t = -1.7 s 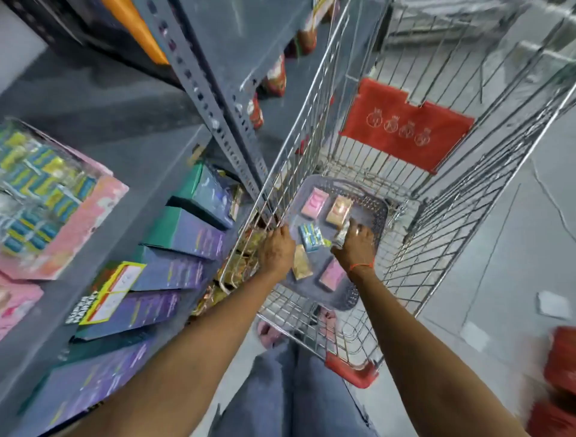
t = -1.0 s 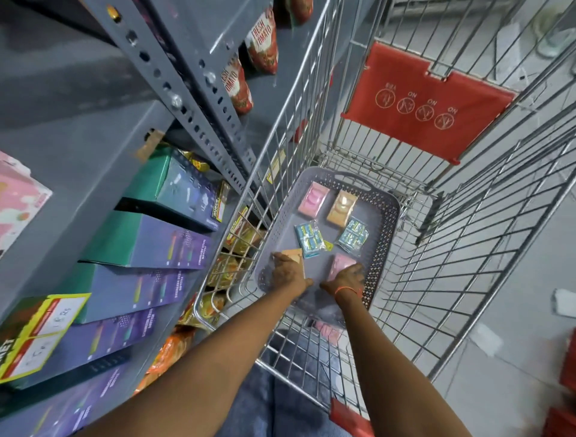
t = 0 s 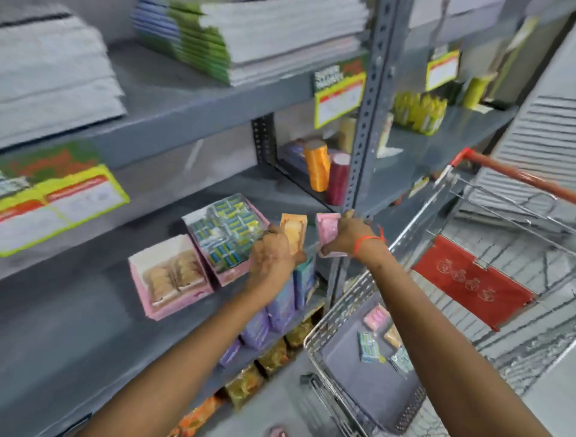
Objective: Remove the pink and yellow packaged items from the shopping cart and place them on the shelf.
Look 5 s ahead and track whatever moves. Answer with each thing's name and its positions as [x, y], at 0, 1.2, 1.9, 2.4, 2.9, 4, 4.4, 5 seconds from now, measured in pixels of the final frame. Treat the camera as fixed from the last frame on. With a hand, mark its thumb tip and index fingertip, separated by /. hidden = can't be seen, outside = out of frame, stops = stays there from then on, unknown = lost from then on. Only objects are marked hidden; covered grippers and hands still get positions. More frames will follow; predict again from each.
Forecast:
yellow packet: [292, 233] [161, 279] stops
pink packet: [328, 232] [187, 269] stops
pink packet: [376, 317] [376, 317] [376, 317] [376, 317] [376, 317] [392, 310] [393, 269] [226, 237]
yellow packet: [393, 336] [393, 336] [393, 336] [393, 336] [393, 336] [412, 322] [419, 279] [262, 231]
left hand: [299, 253]/[269, 236] [143, 298]/[151, 287] [200, 254]/[196, 239] [351, 275]/[353, 254] [387, 312]/[387, 296] [388, 328]/[377, 308] [392, 292]/[373, 270] [236, 258]/[205, 246]
right hand: [317, 252]/[349, 210] [194, 272]/[195, 254] [229, 264]/[237, 234] [381, 287]/[404, 263] [412, 334]/[437, 325] [396, 326]/[428, 325] [398, 290]/[432, 273] [251, 253]/[276, 211]

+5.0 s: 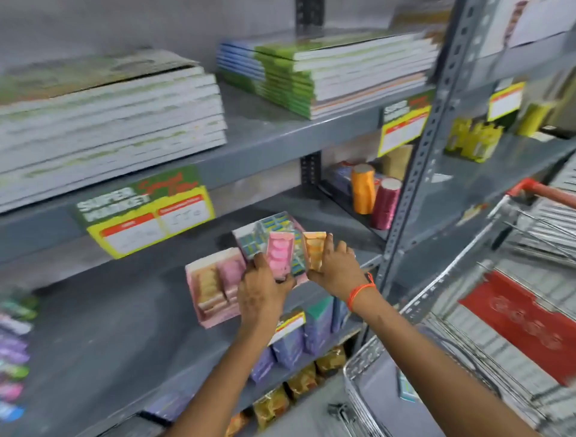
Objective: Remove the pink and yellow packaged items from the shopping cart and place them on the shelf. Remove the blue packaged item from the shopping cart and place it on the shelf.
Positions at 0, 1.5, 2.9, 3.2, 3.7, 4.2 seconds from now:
pink packet: [280, 253] [206, 276] stops
yellow packet: [314, 250] [231, 264] stops
blue striped packet: [408, 387] hidden [415, 390] [409, 395] [414, 382] [405, 303]
blue striped packet: hidden hidden [454, 397] [452, 396] [454, 390] [450, 307]
left hand: [288, 274]/[258, 260] [244, 274]/[233, 262] [411, 375]/[425, 366] [402, 381]/[422, 376] [400, 366]/[405, 366] [390, 300]/[387, 298]
right hand: [302, 271]/[327, 232] [266, 271]/[270, 248] [448, 411]/[465, 403] [450, 408]/[463, 394] [457, 393]/[465, 394] [452, 303]/[451, 301]

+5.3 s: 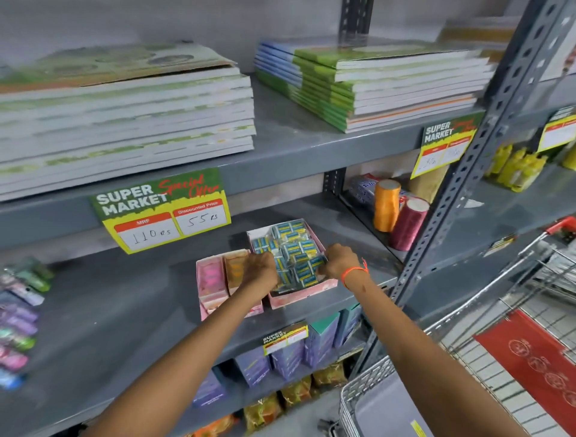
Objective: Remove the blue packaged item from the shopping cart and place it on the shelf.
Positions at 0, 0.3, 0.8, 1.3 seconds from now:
right hand: [320, 272]/[327, 262] [315, 276]/[319, 257] [312, 280]/[316, 258] [311, 281]/[314, 260]

